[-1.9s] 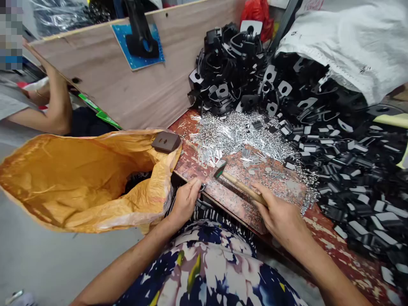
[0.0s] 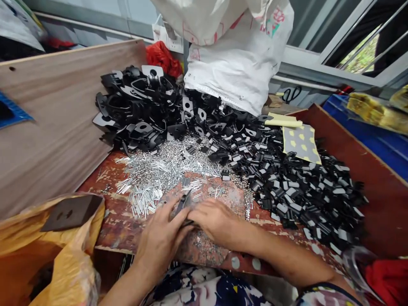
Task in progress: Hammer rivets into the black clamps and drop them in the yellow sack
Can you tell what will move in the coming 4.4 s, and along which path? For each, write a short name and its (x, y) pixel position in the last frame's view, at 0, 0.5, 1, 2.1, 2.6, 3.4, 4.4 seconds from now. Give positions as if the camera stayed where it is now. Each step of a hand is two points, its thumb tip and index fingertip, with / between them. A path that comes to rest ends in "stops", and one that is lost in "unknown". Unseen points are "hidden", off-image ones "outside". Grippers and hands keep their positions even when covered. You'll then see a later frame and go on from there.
black clamp with holed plate: (182, 205) (175, 213) (196, 222) (199, 220) (216, 224) (219, 257) (135, 286)
small black clamp lever: hidden (231, 175) (197, 226) (196, 229) (216, 227) (221, 263) outside
left hand: (186, 223)/(190, 211) (174, 223)/(174, 228) (197, 231)/(199, 235) (197, 231)/(193, 237) (221, 222)/(209, 232) (222, 265)/(211, 273) (121, 305)/(120, 301)
right hand: (199, 215)/(192, 217) (227, 175)/(223, 174) (205, 222)/(191, 222) (235, 193)/(228, 193) (223, 221)/(217, 224) (225, 262)/(226, 262) (234, 266)/(230, 268)

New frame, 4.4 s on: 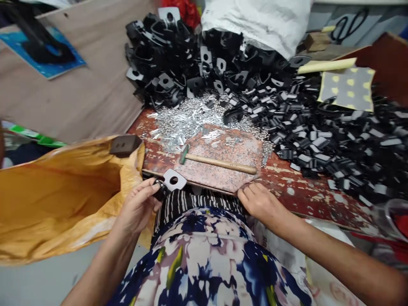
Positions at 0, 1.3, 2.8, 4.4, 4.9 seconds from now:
wooden-handled hammer: (217, 163) (217, 163) (198, 161) hidden (217, 173)
black clamp with holed plate: (233, 115) (233, 115) (233, 115) (185, 154) (174, 176)
left hand: (161, 187)/(161, 189) (167, 183)/(171, 189) (159, 169)/(163, 180) (186, 163)/(185, 160) (155, 169)/(165, 170)
right hand: (246, 194)/(242, 196) (175, 196)/(166, 204) (208, 173)/(196, 158) (186, 160)/(187, 162) (202, 104)/(206, 100)

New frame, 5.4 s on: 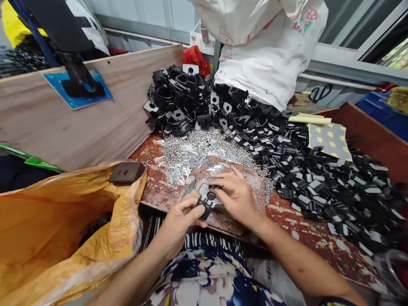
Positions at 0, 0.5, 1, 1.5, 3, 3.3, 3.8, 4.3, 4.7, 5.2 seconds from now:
wooden-handled hammer: (191, 186) (191, 186) (191, 186) (191, 186) (191, 186) (208, 201) (211, 197) (207, 197) (221, 201) (221, 201)
black clamp with holed plate: (208, 198) (212, 207) (212, 199) (209, 209) (188, 211) (161, 229) (167, 213) (166, 213) (37, 239) hidden
small black clamp lever: (211, 195) (210, 212) (210, 207) (203, 221) (188, 215) hidden hidden hidden hidden hidden
left hand: (206, 207)/(206, 209) (212, 214)/(211, 219) (211, 212)/(209, 216) (210, 219)/(202, 230) (184, 213)/(183, 216) (157, 222)/(162, 214) (167, 204)/(168, 218) (166, 203)/(168, 217) (54, 230)/(55, 223) (131, 228)/(135, 224)
right hand: (215, 188)/(208, 187) (214, 217)/(203, 207) (247, 184)/(246, 187) (227, 190)/(222, 191) (197, 214)/(190, 221) (210, 207)/(212, 206) (228, 211)/(216, 194) (221, 208)/(212, 195) (189, 179)/(182, 179) (165, 155)/(164, 152)

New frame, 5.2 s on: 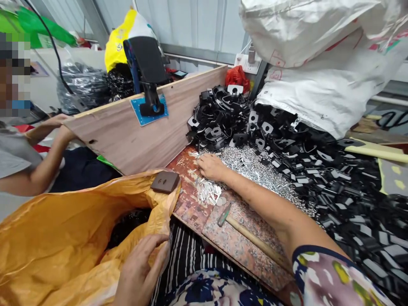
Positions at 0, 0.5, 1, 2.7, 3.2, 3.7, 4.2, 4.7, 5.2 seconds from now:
left hand: (167, 246)/(170, 241) (198, 246)/(198, 249) (202, 248)/(198, 248) unknown
right hand: (199, 170)/(198, 166) (220, 175)/(214, 172) (263, 183)/(259, 180) (273, 246)/(260, 230) (270, 252)/(260, 239) (267, 248)/(259, 238) (260, 237)/(256, 228) outside (359, 249)/(353, 235)

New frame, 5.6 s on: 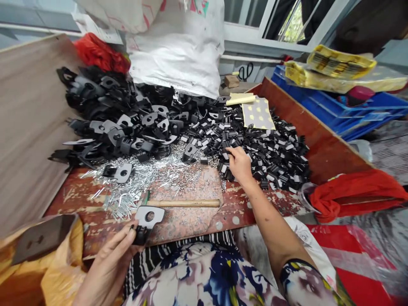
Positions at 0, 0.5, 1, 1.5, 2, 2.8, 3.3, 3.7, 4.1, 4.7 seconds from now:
black clamp with holed plate: (147, 221) (151, 223) (163, 217) (182, 204) (177, 212) (171, 201) (174, 207) (166, 205) (157, 209) (156, 209)
small black clamp lever: hidden (210, 180) (214, 185) (185, 207) (177, 215) (174, 212) (169, 220) (158, 216) (153, 221) (151, 223)
left hand: (144, 235)/(138, 225) (141, 233)/(143, 224) (160, 230)/(158, 230) (182, 212)/(186, 213) (177, 214)/(182, 216) (176, 217)/(177, 219) (181, 219)/(173, 232) (158, 212)/(156, 222) (152, 206)/(157, 213) (147, 210)/(153, 213)
right hand: (231, 155)/(224, 150) (217, 178)/(206, 174) (211, 190)/(213, 185) (192, 201)/(182, 202) (185, 209)/(173, 209) (197, 195)/(199, 199) (201, 185)/(201, 192) (204, 175)/(200, 180) (164, 208)/(163, 213) (161, 219)/(152, 226)

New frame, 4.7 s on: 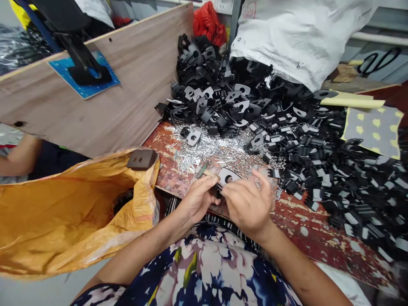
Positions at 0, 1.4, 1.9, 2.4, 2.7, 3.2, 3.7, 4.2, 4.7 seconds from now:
wooden-handled hammer: (208, 174) (194, 195) (218, 191) (214, 179) stops
black clamp with holed plate: (225, 182) (181, 196) (177, 204) hidden hidden hidden hidden hidden hidden
black clamp with holed plate: (256, 144) (256, 144) (256, 144) (255, 143) (229, 189) (240, 183) (245, 186) (233, 193) (232, 185)
small black clamp lever: hidden hidden hidden hidden (277, 173) (275, 175) (255, 190) (240, 196) (240, 197)
left hand: (219, 179)/(219, 184) (176, 189)/(178, 201) (170, 190)/(178, 192) unknown
right hand: (227, 193)/(220, 195) (224, 205)/(211, 190) (221, 196)/(215, 190) (251, 155)/(243, 150) (242, 185)/(233, 183) (278, 178)/(267, 172) (258, 187)/(249, 184) (244, 200)/(236, 191) (248, 199)/(250, 204)

